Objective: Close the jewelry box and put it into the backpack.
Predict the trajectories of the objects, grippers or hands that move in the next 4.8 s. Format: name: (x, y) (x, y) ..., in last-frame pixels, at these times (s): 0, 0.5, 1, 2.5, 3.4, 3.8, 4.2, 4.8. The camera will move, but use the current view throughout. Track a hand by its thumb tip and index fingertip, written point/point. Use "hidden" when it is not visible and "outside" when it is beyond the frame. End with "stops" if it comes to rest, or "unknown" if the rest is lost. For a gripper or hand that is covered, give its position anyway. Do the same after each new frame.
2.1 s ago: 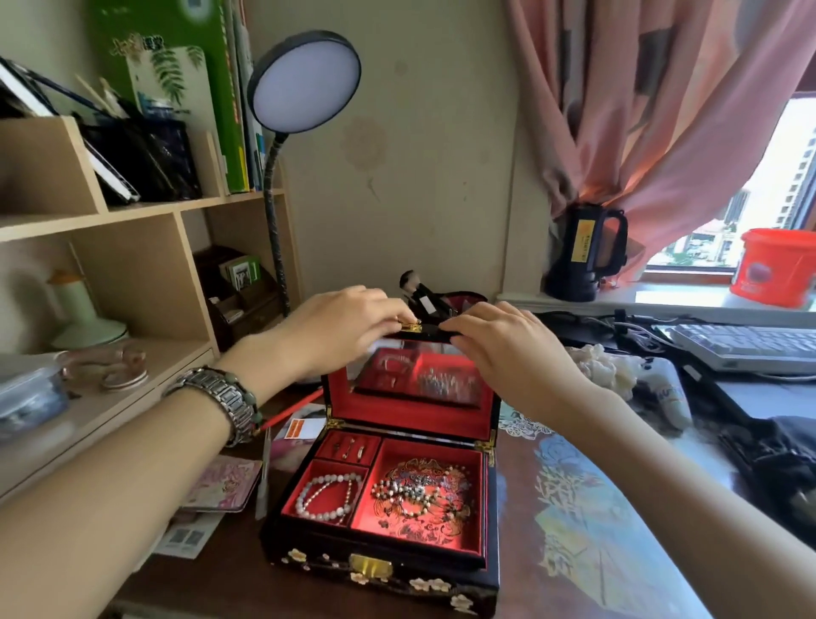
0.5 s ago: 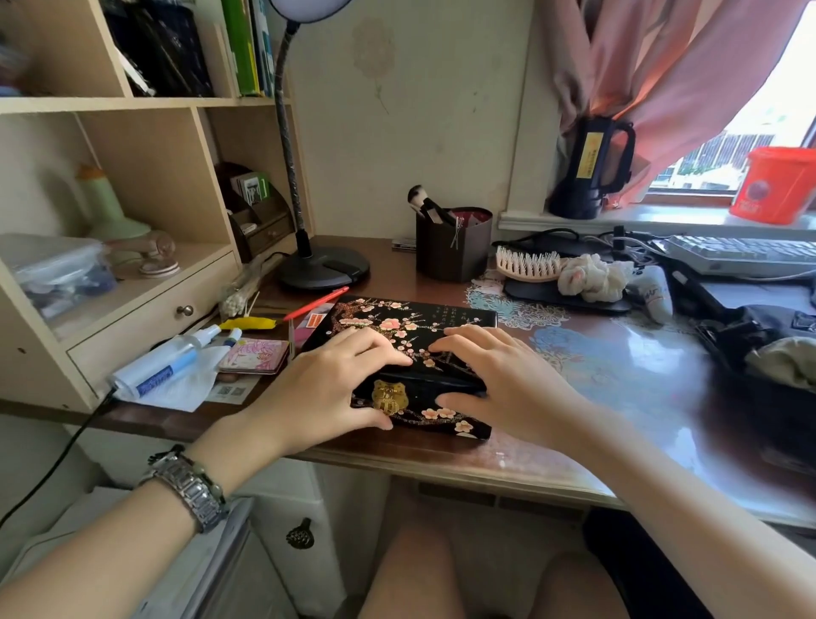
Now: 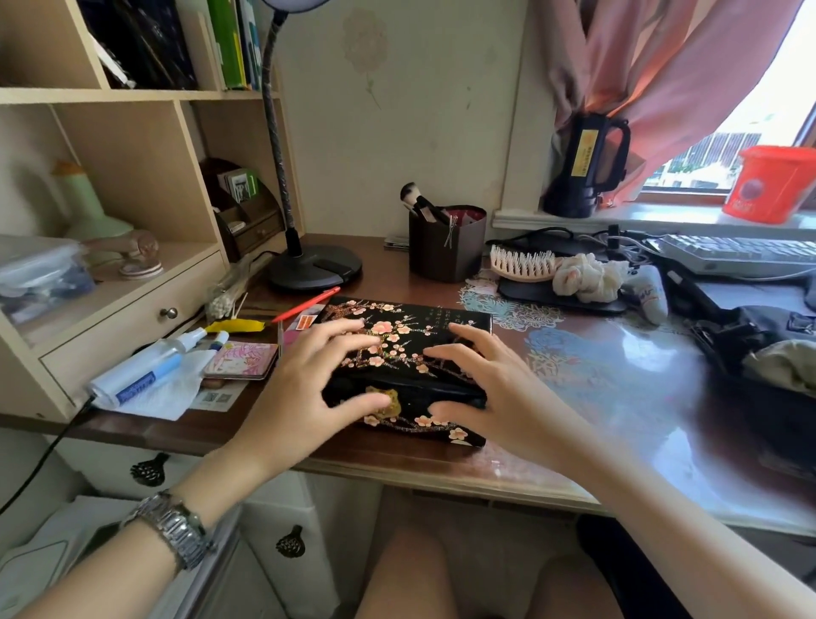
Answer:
black floral jewelry box: (403, 370) (394, 363) (393, 363) (746, 477) (739, 479) (739, 478) (746, 476) outside
left hand: (389, 398)/(380, 338) (348, 414)/(351, 324) (340, 422)/(347, 325) (629, 497)/(679, 393) (631, 497)/(682, 392) (630, 495)/(680, 391) (630, 504)/(680, 394) outside
right hand: (429, 405)/(423, 345) (435, 433)/(449, 340) (435, 432)/(448, 344) (800, 612)/outside outside outside outside outside

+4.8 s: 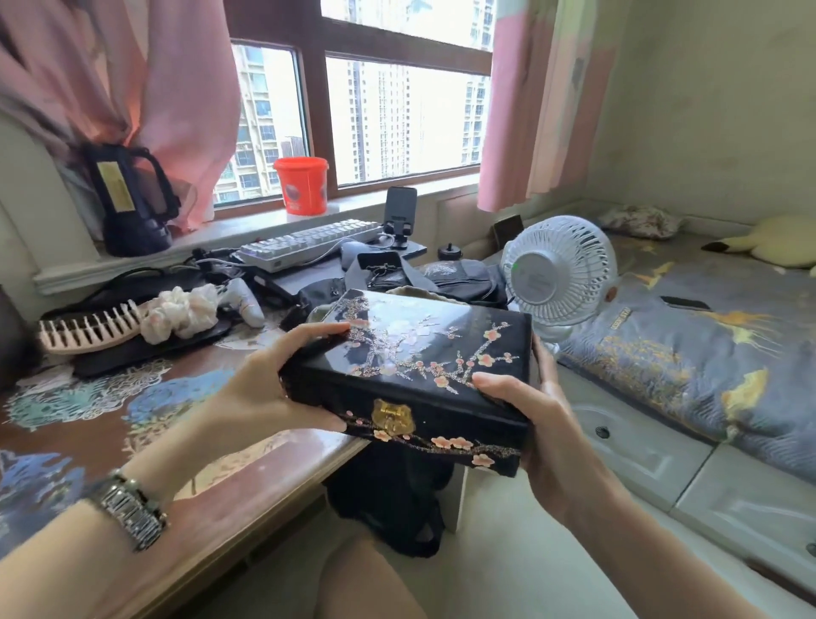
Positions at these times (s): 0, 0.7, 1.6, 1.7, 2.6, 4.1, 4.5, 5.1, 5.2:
black floral jewelry box: (411, 376) (467, 369) (450, 363) (450, 364) (455, 357) (419, 319) (405, 304) (393, 295) (393, 298)
left hand: (347, 429)/(353, 328) (388, 306)/(398, 287) (382, 302)/(398, 300) (386, 301)/(406, 296) (371, 235)/(403, 207) (384, 279)/(417, 230) (363, 277)/(412, 235) (361, 272)/(411, 235) (358, 281)/(409, 247)
right hand: (474, 388)/(504, 321) (524, 401)/(540, 337) (513, 397)/(533, 331) (512, 395)/(534, 331) (515, 369)/(536, 324) (377, 371)/(475, 323) (360, 339)/(465, 312) (340, 304)/(443, 306) (340, 312)/(441, 313)

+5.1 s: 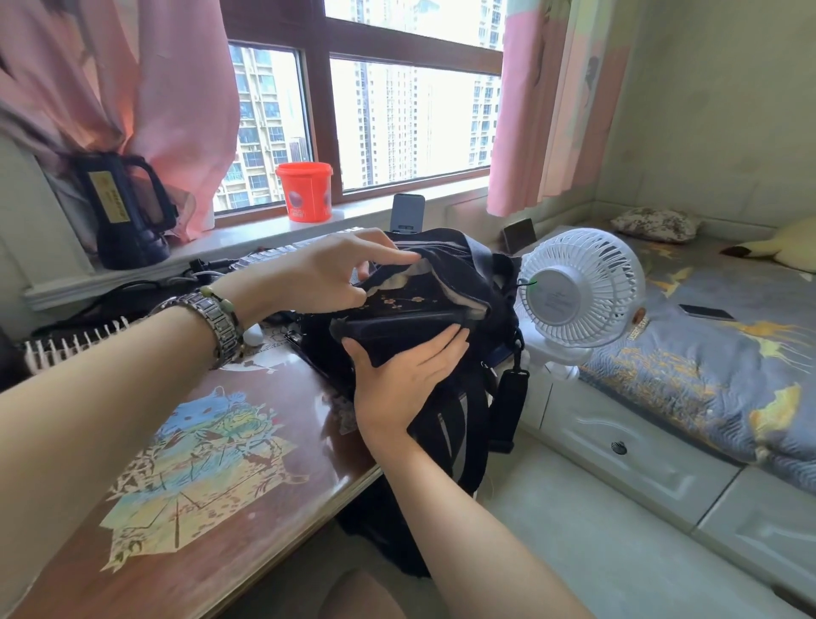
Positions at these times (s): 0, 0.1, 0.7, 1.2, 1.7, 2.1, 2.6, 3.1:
black floral jewelry box: (399, 325) (399, 328) (428, 344) stops
black backpack with beige lining: (414, 319) (414, 319) (416, 327) (419, 324) (419, 322) (431, 317) (432, 328) (432, 329)
left hand: (364, 294)/(419, 255) (361, 305)/(417, 269) (401, 347)/(418, 290) (405, 349)/(414, 291) (404, 346)/(413, 289) (409, 333)/(417, 276) (403, 346)/(420, 311) (398, 350)/(415, 320)
right hand: (341, 329)/(454, 330) (341, 337)/(452, 337) (468, 349)/(497, 347) (476, 322)/(507, 335) (501, 335)/(508, 336) (532, 308)/(542, 306) (533, 354)/(543, 349) (539, 358)/(548, 348)

